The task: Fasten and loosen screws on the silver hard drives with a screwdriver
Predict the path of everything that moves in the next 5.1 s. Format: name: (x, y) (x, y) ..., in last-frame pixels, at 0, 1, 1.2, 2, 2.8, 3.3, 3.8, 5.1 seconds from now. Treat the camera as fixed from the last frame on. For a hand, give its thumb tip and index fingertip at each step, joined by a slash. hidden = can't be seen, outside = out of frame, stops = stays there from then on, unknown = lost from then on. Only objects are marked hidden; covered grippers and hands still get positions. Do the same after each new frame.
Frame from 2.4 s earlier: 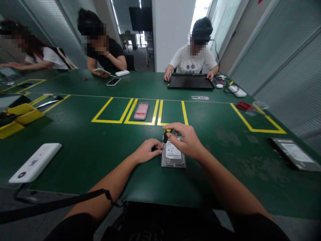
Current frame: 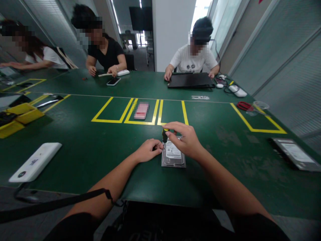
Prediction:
black and yellow screwdriver: (165, 136) (164, 137) (164, 137) (165, 136) (164, 137) (165, 137) (165, 137) (193, 130)
right hand: (168, 133)/(162, 130) (165, 134)/(162, 131) (167, 133)/(162, 130) (163, 136)/(163, 131) (166, 134)/(162, 130) (164, 134)/(164, 130) (165, 136)/(163, 129) (191, 131)/(189, 124)

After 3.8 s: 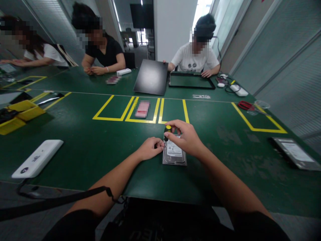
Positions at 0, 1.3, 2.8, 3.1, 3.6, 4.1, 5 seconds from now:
black and yellow screwdriver: (167, 134) (196, 127) (192, 141) stops
left hand: (162, 148)/(162, 149) (163, 149)/(164, 147) (171, 168)/(178, 153) stops
right hand: (166, 133)/(165, 126) (193, 129)/(191, 121) (198, 151)/(188, 144) (205, 148)/(195, 142) (244, 140)/(239, 136) (258, 143)/(251, 139) (271, 150)/(264, 144)

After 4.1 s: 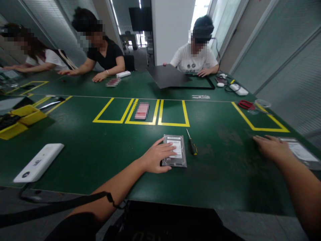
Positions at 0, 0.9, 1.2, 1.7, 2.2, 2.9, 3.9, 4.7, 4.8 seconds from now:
right hand: (259, 142)/(252, 139) (273, 149)/(266, 143) (275, 149)/(269, 145) (270, 144)/(267, 140) (273, 147)/(271, 143) (280, 154)/(275, 150) (280, 154)/(279, 152) (252, 130)/(255, 131) (238, 128)/(240, 128)

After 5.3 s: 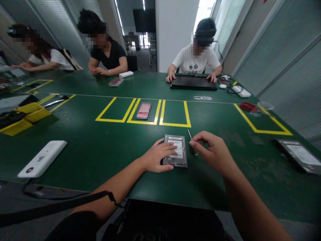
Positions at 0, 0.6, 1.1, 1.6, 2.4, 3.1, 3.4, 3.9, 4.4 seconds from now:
black and yellow screwdriver: (193, 144) (193, 144) (193, 144) (193, 144) (195, 142) (195, 146) (200, 144) stops
left hand: (173, 170)/(179, 154) (175, 152)/(176, 147) (190, 147)/(190, 145) (186, 147)/(187, 144) (177, 145)/(178, 147) (179, 146)/(179, 147) (184, 149)/(183, 150) (188, 151)/(188, 152) (187, 150)/(186, 151)
right hand: (192, 142)/(192, 144) (183, 148)/(184, 151) (190, 144)/(191, 146) (188, 142)/(187, 146) (192, 144)/(193, 139) (191, 147)/(198, 149) (197, 144)/(202, 145) stops

